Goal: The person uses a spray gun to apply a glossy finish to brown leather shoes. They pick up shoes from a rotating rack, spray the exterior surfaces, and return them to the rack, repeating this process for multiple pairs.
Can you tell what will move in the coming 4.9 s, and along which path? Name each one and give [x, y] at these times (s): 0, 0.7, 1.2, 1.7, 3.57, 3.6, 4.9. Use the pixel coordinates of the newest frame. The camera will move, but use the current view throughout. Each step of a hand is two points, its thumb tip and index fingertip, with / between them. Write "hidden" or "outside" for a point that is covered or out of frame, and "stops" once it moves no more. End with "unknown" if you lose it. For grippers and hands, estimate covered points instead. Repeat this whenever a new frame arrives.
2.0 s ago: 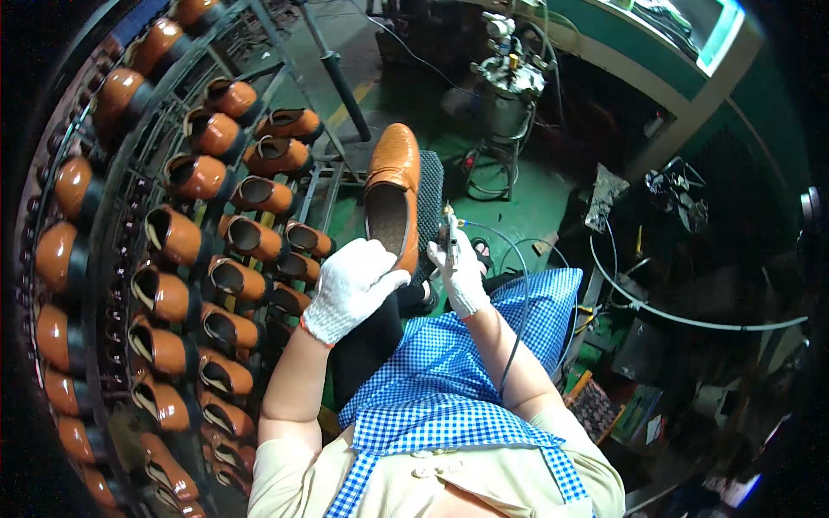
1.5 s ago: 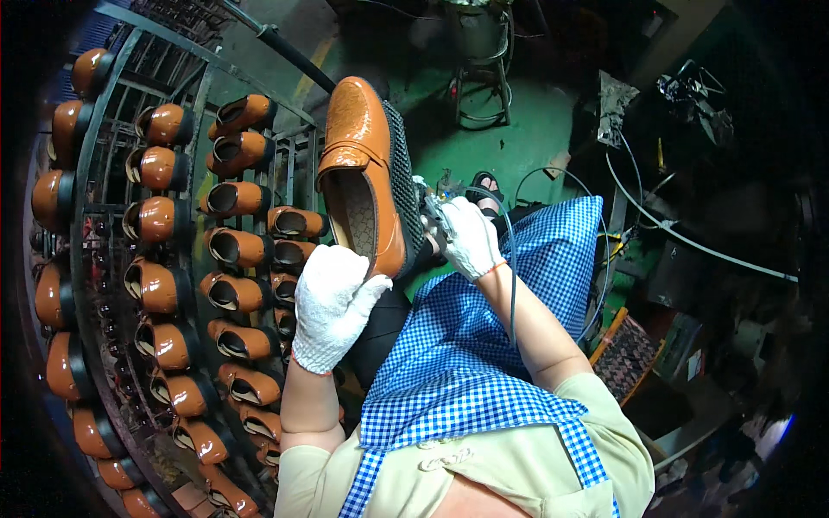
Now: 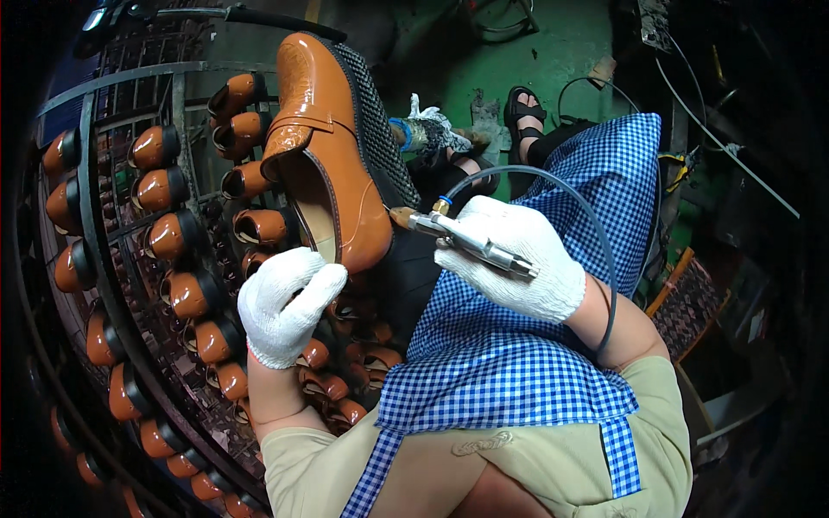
glossy brown leather loafer: [324, 153] [353, 148] [340, 123] [327, 149] [351, 120] [345, 123] [325, 143]
metal spray gun with brass nozzle: [464, 238] [519, 244] [475, 93] [433, 163] [477, 71] [468, 72] [460, 214]
dark textured swivel shoe platform: [376, 136] [380, 115] [404, 108] [385, 98] [394, 115] [387, 123] [380, 135]
left hand: [332, 287]/[341, 274] [371, 222]/[386, 176] [362, 31]/[324, 6] [271, 192]/[259, 160] [391, 39]/[348, 32] [385, 36]/[342, 33] [313, 34]/[289, 40]
right hand: [442, 263]/[448, 247] [491, 259]/[502, 243] [440, 111]/[450, 98] [410, 180]/[410, 157] [445, 86]/[456, 76] [438, 89]/[449, 77] [441, 224]/[443, 200]

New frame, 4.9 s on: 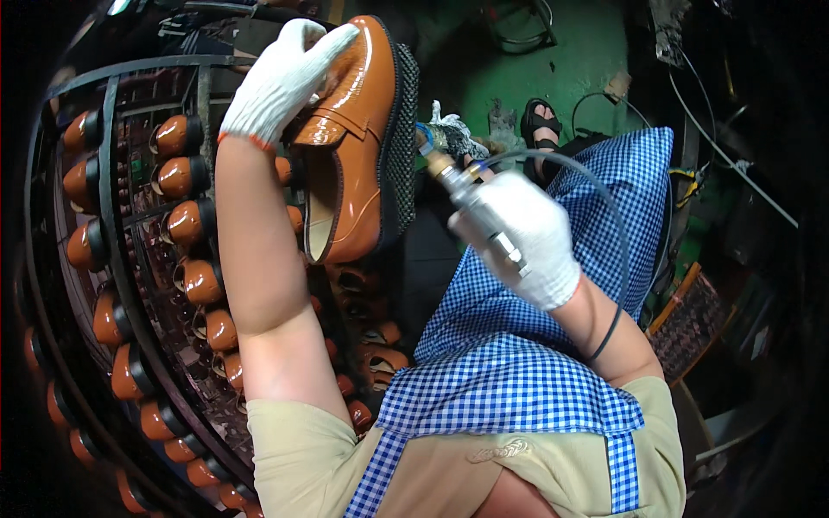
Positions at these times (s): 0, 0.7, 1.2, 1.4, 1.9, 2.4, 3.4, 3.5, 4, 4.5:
glossy brown leather loafer: [350, 140] [312, 210] [288, 432] [298, 434] [265, 368] [251, 405] stops
glossy brown leather loafer: [243, 399] [243, 399] [243, 399] [243, 399] [243, 399] [259, 409] [325, 105] [324, 106] [333, 114] [350, 119]
metal spray gun with brass nozzle: [477, 214] [502, 104] [470, 66] [479, 54] [485, 43] [482, 65] [483, 119] [475, 118] [505, 182] [485, 193]
dark textured swivel shoe platform: [403, 136] [393, 100] [393, 100] [393, 100] [393, 100] [393, 100] [393, 100] [393, 100] [397, 94] [395, 91]
left hand: [346, 35]/[320, 39] [379, 274]/[356, 256] [363, 465]/[334, 467] [367, 467]/[339, 469] [282, 366]/[267, 367] [280, 403]/[277, 399] [385, 210]/[370, 194] [386, 210]/[370, 194] [353, 246]/[352, 227] [348, 252]/[348, 238]
right hand: [458, 222]/[461, 199] [478, 116]/[480, 108] [449, 80]/[463, 48] [456, 70]/[469, 38] [468, 57]/[480, 38] [465, 79]/[468, 50] [465, 131]/[470, 118] [468, 131]/[472, 117] [480, 199]/[489, 186] [456, 214]/[464, 195]

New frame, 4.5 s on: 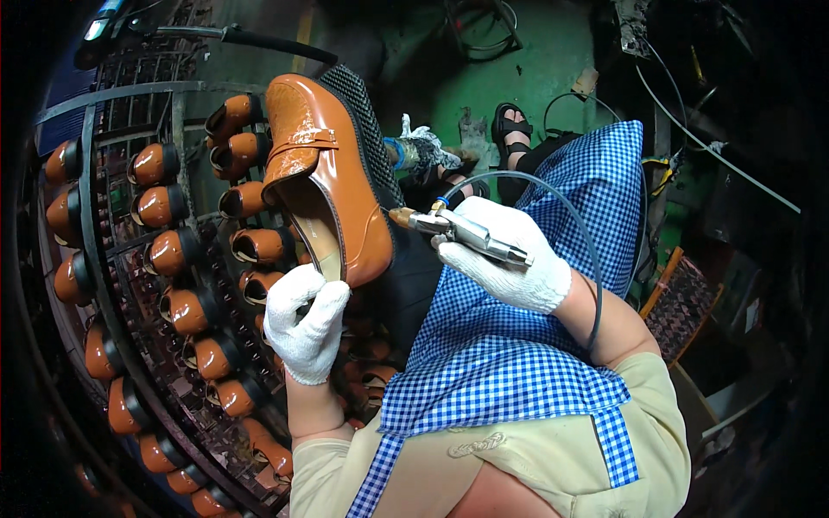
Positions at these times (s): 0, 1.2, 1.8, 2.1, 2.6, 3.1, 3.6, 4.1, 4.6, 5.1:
glossy brown leather loafer: [326, 179] [387, 113] [325, 154] [322, 155] [330, 163] [330, 161] [342, 150] [372, 96] [329, 155] [332, 156]
metal spray gun with brass nozzle: [462, 233] [513, 181] [434, 126] [424, 182] [452, 234] [500, 264] [534, 247] [499, 118] [441, 117] [431, 181]
dark textured swivel shoe platform: [367, 136] hidden [391, 114] [386, 111] [385, 121] [358, 123] [345, 114] [419, 148] [388, 140] [392, 116]
left hand: [338, 296]/[337, 287] [393, 139]/[394, 87] [334, 37]/[309, 36] [260, 152]/[251, 124] [330, 279]/[319, 259] [365, 268]/[393, 230] [396, 223]/[424, 153] [409, 94]/[371, 68] [365, 50]/[318, 56] [352, 46]/[300, 50]
right hand: [436, 256]/[442, 236] [482, 189]/[491, 181] [406, 139]/[412, 124] [398, 200]/[399, 176] [427, 254]/[434, 234] [473, 283]/[479, 264] [507, 262]/[520, 254] [467, 127]/[477, 116] [411, 131]/[421, 116] [406, 195]/[409, 172]

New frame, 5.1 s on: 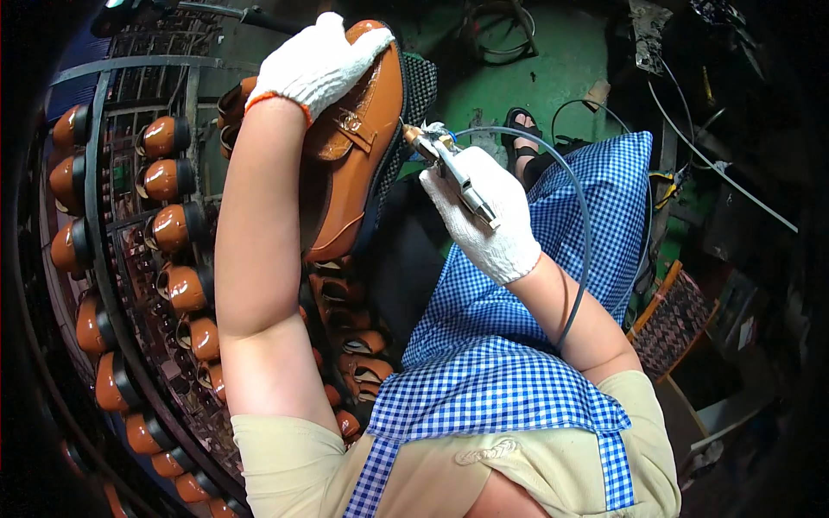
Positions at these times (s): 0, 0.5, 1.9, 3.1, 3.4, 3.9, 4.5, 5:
glossy brown leather loafer: [352, 142] [345, 140] [248, 332] [242, 372] stops
metal spray gun with brass nozzle: [452, 174] [419, 240] [477, 97] [482, 66] stops
dark textured swivel shoe platform: [412, 110] [401, 117] [404, 87] stops
left hand: [384, 37]/[328, 35] [368, 23]/[314, 42] [337, 406]/[311, 398] [250, 331]/[226, 328] [273, 385]/[262, 383] [286, 361]/[272, 355] [313, 370]/[305, 357] [294, 368]/[290, 380]
right hand: [427, 185]/[431, 163] [398, 250]/[409, 238] [453, 106]/[467, 80] [462, 81]/[474, 54] [467, 79]/[482, 42] [464, 81]/[481, 51] stops

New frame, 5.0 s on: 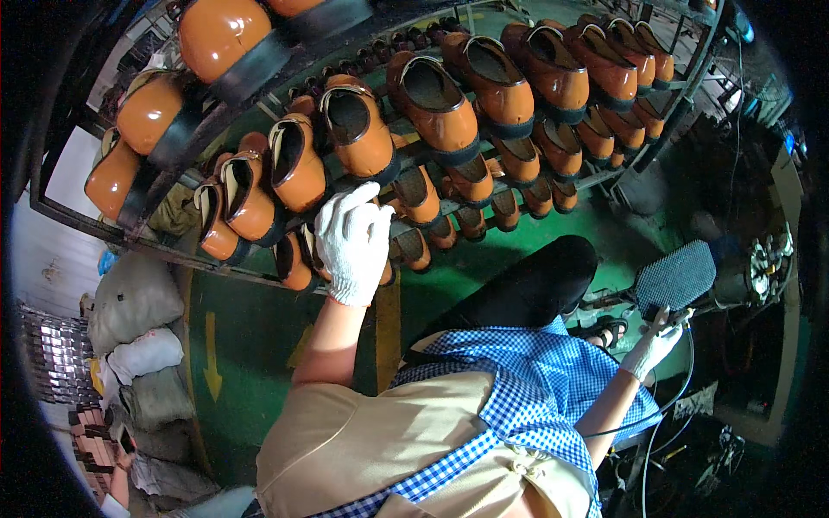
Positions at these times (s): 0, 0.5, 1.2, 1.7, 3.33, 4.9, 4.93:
glossy brown leather loafer: [435, 105] [435, 105] [435, 105] [435, 105] [692, 247] [683, 262] [683, 263]
metal spray gun with brass nozzle: [675, 319] [675, 319] [677, 322] [677, 318] [656, 311] stops
left hand: [384, 209]/[374, 210] [386, 202]/[377, 200] [424, 219]/[407, 222] [475, 245]/[476, 222] [653, 217]/[656, 212] [630, 306]/[662, 233] [631, 308]/[660, 232]
right hand: [667, 307]/[679, 309] [668, 309]/[684, 309] [671, 307]/[689, 309] [669, 310]/[692, 311] [646, 292]/[651, 299] [637, 298]/[647, 299] [637, 299]/[646, 300]

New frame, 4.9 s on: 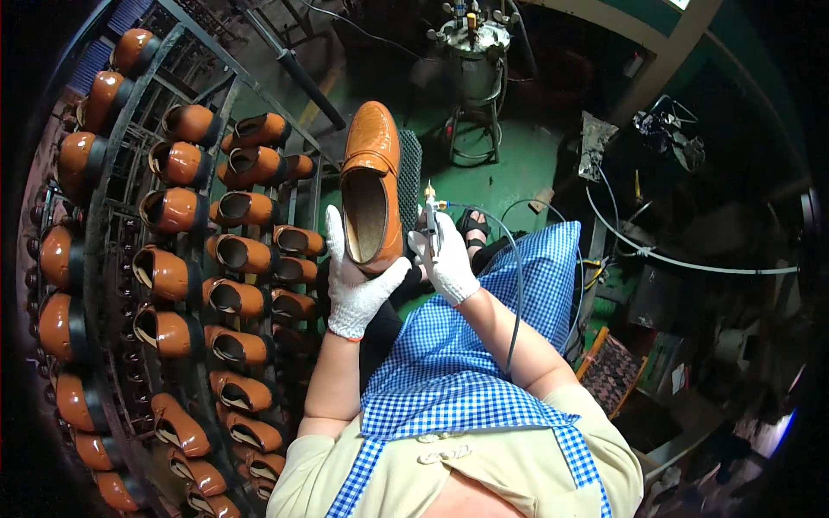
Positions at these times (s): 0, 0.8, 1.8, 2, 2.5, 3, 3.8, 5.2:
glossy brown leather loafer: [373, 188] [372, 195] [364, 191] [363, 191] [371, 196] [386, 198] [410, 179] [375, 199]
metal spray gun with brass nozzle: [431, 221] [429, 236] [436, 273] [436, 271] [444, 275] [474, 289] [499, 234] [456, 250]
dark textured swivel shoe platform: [407, 185] [408, 198] [405, 201] [404, 199] [412, 201] [419, 197] hidden [411, 174]
left hand: [400, 266]/[330, 210] [406, 273]/[329, 223] [328, 285]/[327, 272] [331, 287]/[328, 273] [338, 290]/[352, 274] [368, 272]/[384, 252] [453, 173]/[443, 160] [344, 282]/[348, 243]
right hand: [410, 238]/[419, 224] [422, 247]/[430, 242] [419, 288]/[424, 275] [418, 286]/[423, 273] [426, 287]/[430, 277] [454, 300]/[461, 291] [482, 237]/[487, 234] [439, 261]/[445, 247]

